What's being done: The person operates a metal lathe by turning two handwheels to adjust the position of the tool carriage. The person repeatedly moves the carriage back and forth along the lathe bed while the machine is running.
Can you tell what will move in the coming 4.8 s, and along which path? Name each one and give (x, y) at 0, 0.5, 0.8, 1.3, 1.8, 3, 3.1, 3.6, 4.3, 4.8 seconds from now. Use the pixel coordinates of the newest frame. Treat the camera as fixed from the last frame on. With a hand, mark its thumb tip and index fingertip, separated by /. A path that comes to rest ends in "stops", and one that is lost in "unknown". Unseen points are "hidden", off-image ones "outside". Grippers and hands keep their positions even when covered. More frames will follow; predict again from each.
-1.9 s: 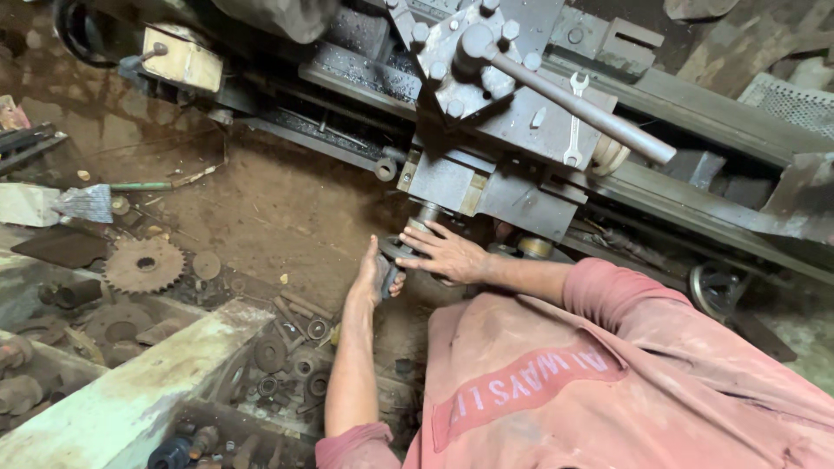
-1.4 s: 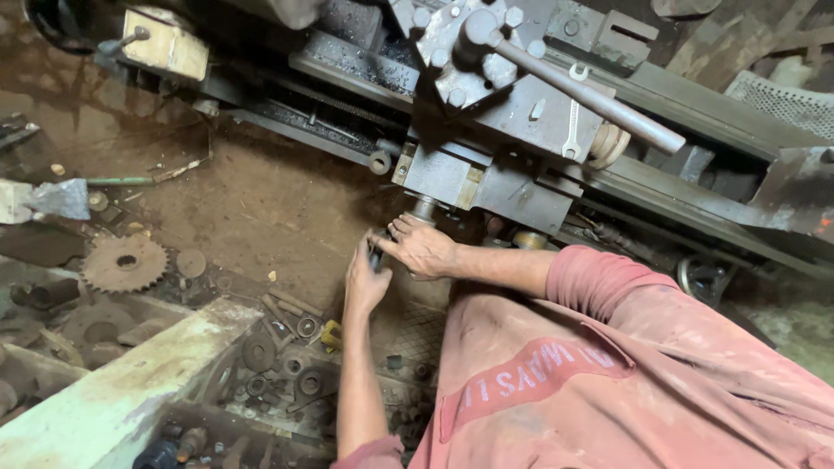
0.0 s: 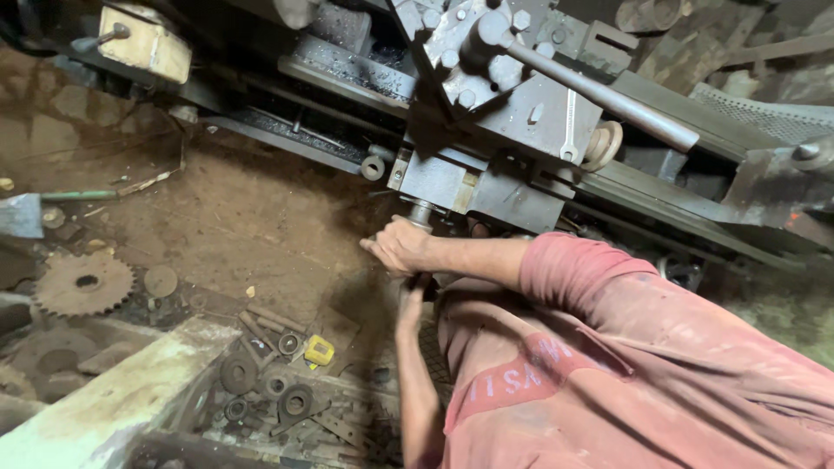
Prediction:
small cross-slide handwheel: (407, 258) (401, 265) (387, 259) (394, 268) (389, 267) (413, 249) (416, 246) (405, 254) (394, 254) (397, 256)
large carriage handwheel: (512, 253) (512, 253) (512, 253) (512, 253) (507, 273) (517, 258) (513, 260) (513, 257) stops
left hand: (425, 269)/(431, 269) (399, 268)/(406, 282) (348, 245)/(372, 274) (385, 248)/(394, 238) (424, 288)/(410, 296) (428, 278)/(420, 277) (439, 272)/(432, 275) (404, 254)/(396, 252) (391, 257)/(385, 250) (421, 272)/(380, 261)
right hand: (388, 265)/(368, 241) (354, 239)/(349, 228) (414, 286)/(387, 260) (385, 273)/(379, 253) (526, 289)/(529, 279) (536, 269)/(542, 249) (517, 265)/(518, 251) (362, 245)/(365, 229) (411, 277)/(386, 244) (429, 271)/(408, 248)

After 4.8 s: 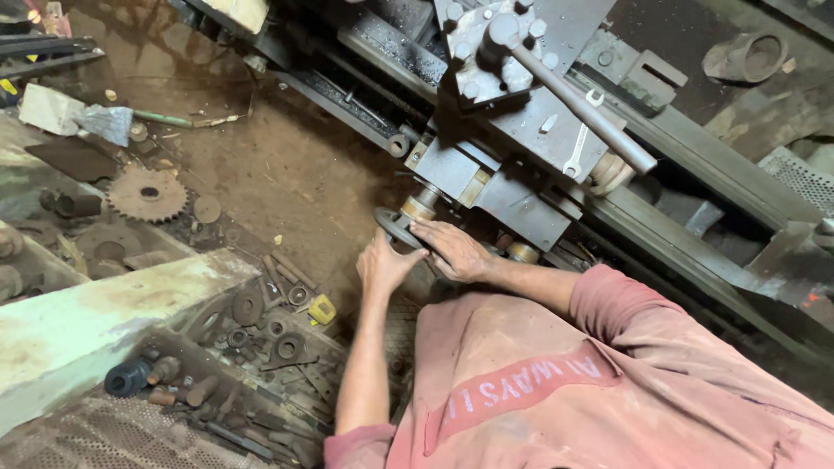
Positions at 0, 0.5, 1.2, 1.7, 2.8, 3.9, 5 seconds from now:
small cross-slide handwheel: (404, 232) (404, 236) (415, 239) (413, 238) (402, 232) (406, 235) (412, 248)
left hand: (423, 253)/(389, 234) (430, 257)/(413, 257) (439, 253)/(434, 253) (429, 235)/(420, 234) (379, 211)/(401, 209) (423, 255)/(391, 220) (449, 256)/(425, 243)
right hand: (429, 253)/(414, 226) (383, 232)/(391, 214) (380, 218)/(381, 210) (384, 227)/(378, 211) (417, 260)/(400, 249) (431, 247)/(415, 229) (377, 221)/(381, 213)

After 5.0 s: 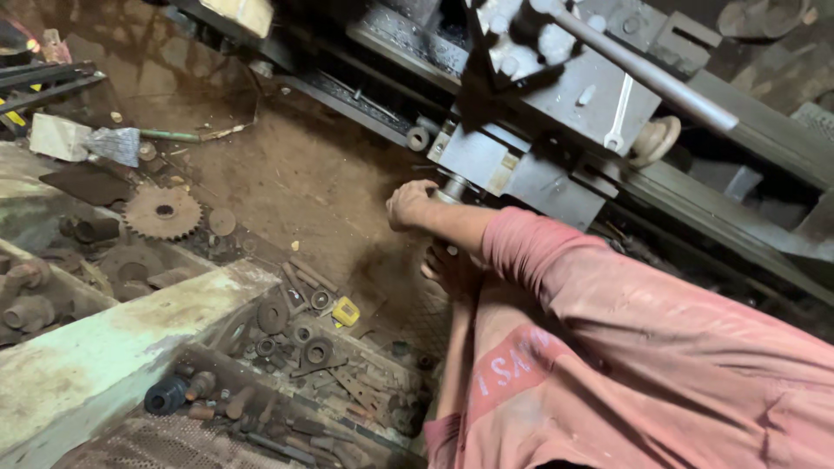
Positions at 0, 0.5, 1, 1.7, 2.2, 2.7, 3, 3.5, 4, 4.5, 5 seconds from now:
small cross-slide handwheel: (437, 241) (431, 246) (431, 238) (432, 236) (434, 239) (419, 237) (420, 225) (418, 228) (428, 229) (441, 227) (440, 232)
left hand: (475, 246)/(450, 234) (461, 253)/(457, 243) (460, 241)/(444, 220) (447, 233)/(428, 220) (437, 220)/(418, 208) (388, 202)/(416, 205) (406, 217)/(416, 201) (425, 236)/(407, 209) (454, 242)/(416, 219) (464, 237)/(452, 222) (478, 242)/(461, 231)
right hand: (398, 217)/(401, 208) (396, 223)/(401, 215) (415, 243)/(399, 224) (392, 229)/(395, 210) (405, 222)/(391, 205) (417, 244)/(400, 219) (427, 248)/(404, 219) (449, 256)/(426, 218) (394, 209)/(394, 198) (393, 228)/(403, 205) (397, 212)/(402, 208)

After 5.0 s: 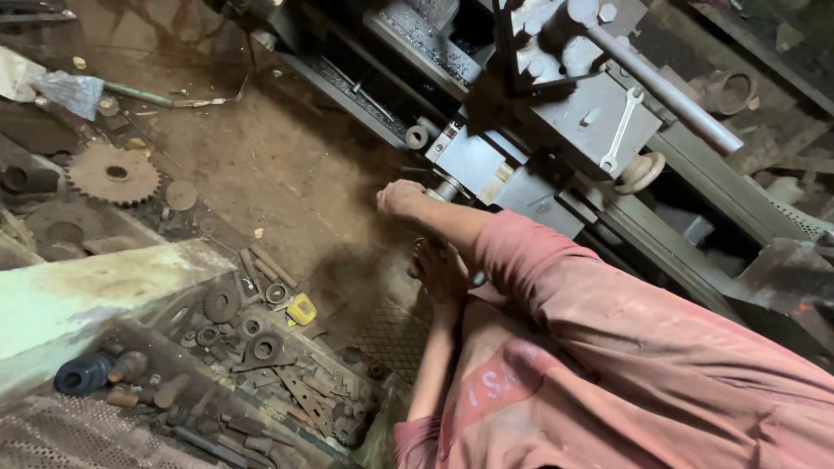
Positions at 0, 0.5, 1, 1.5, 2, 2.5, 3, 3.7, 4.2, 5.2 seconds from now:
small cross-slide handwheel: (422, 234) (417, 232) (412, 230) (420, 235) (413, 230) (412, 225) (412, 231) (416, 239) (405, 232) (408, 237)
large carriage handwheel: (531, 252) (531, 252) (531, 252) (531, 252) (531, 252) (531, 252) (515, 276) (510, 283) stops
left hand: (458, 250)/(442, 237) (449, 242)/(433, 238) (436, 234)/(419, 225) (431, 223)/(406, 211) (419, 212)/(404, 207) (387, 189)/(413, 198) (399, 247)/(400, 209) (403, 250)/(415, 235) (434, 265)/(422, 244) (412, 251)/(384, 231)
right hand: (383, 208)/(387, 205) (387, 214)/(387, 204) (410, 250)/(396, 227) (387, 229)/(388, 200) (388, 217)/(374, 192) (415, 238)/(407, 206) (541, 286)/(548, 280) (532, 292)/(539, 297) (536, 287)/(530, 279) (527, 283)/(514, 291)

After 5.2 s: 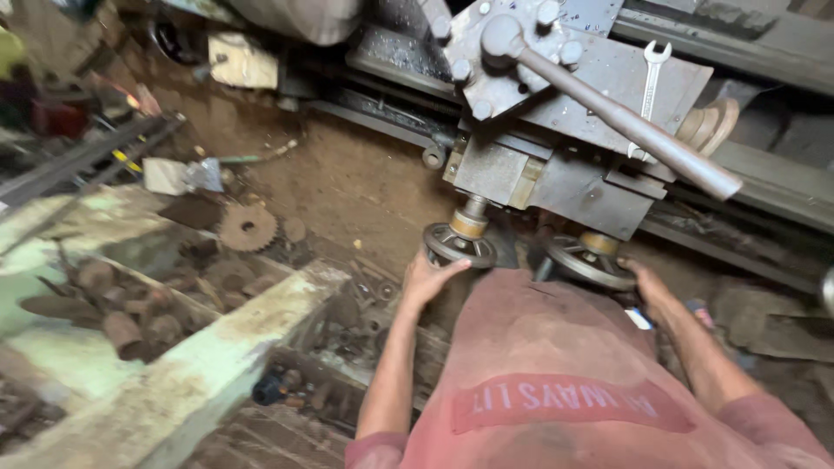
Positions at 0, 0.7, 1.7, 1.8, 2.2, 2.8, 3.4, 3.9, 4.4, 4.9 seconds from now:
small cross-slide handwheel: (460, 246) (461, 250) (463, 247) (464, 247) (465, 247) (467, 247) (468, 247) (470, 245) (471, 234) (477, 232)
large carriage handwheel: (590, 263) (593, 260) (593, 257) (593, 256) (595, 258) (592, 253) (590, 252) (589, 251) (592, 247) (595, 242)
left hand: (464, 263)/(439, 244) (488, 267)/(444, 222) (494, 264)/(452, 230) (494, 263)/(452, 231) (492, 261)/(451, 229) (493, 261)/(451, 228) (492, 257)/(451, 225) (486, 260)/(448, 217) (463, 235)/(460, 220) (488, 248)/(483, 243)
right hand: (616, 254)/(606, 262) (606, 276)/(635, 282) (603, 276)/(620, 270) (602, 276)/(622, 271) (609, 278)/(621, 267) (601, 274)/(617, 265) (599, 269)/(620, 264) (596, 263)/(616, 259) (595, 259)/(620, 253) (601, 258)/(628, 252)

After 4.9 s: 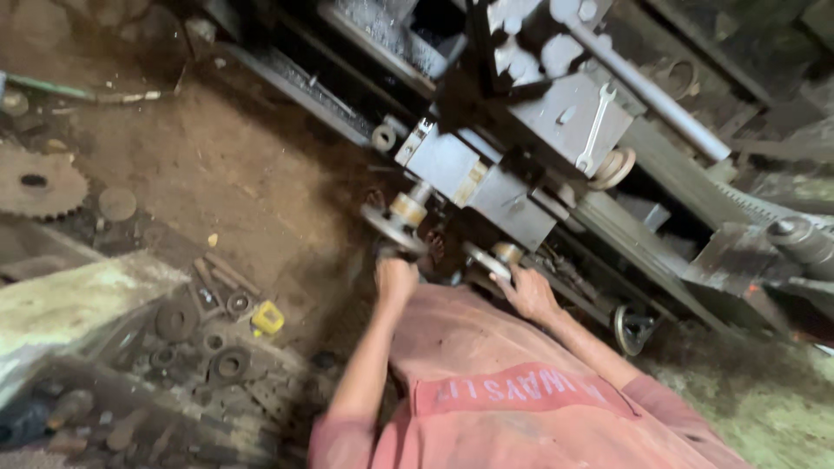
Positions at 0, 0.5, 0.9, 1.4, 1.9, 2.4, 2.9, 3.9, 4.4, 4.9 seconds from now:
large carriage handwheel: (490, 262) (490, 264) (489, 266) (489, 267) (488, 266) (487, 267) (478, 273) (484, 277) (485, 282) (481, 288)
left hand: (398, 251)/(392, 246) (402, 247)/(394, 247) (363, 236)/(360, 232) (390, 257)/(384, 261) (412, 263)/(403, 266) (410, 257)/(399, 252) (231, 45)/outside outside unknown
right hand: (493, 276)/(510, 276) (491, 276)/(511, 282) (492, 278)/(510, 282) (491, 279)/(509, 281) (490, 279)/(507, 280) (488, 277)/(506, 282) (505, 269)/(502, 282) (516, 282)/(515, 285) (519, 288)/(515, 292) (512, 297)/(516, 294)

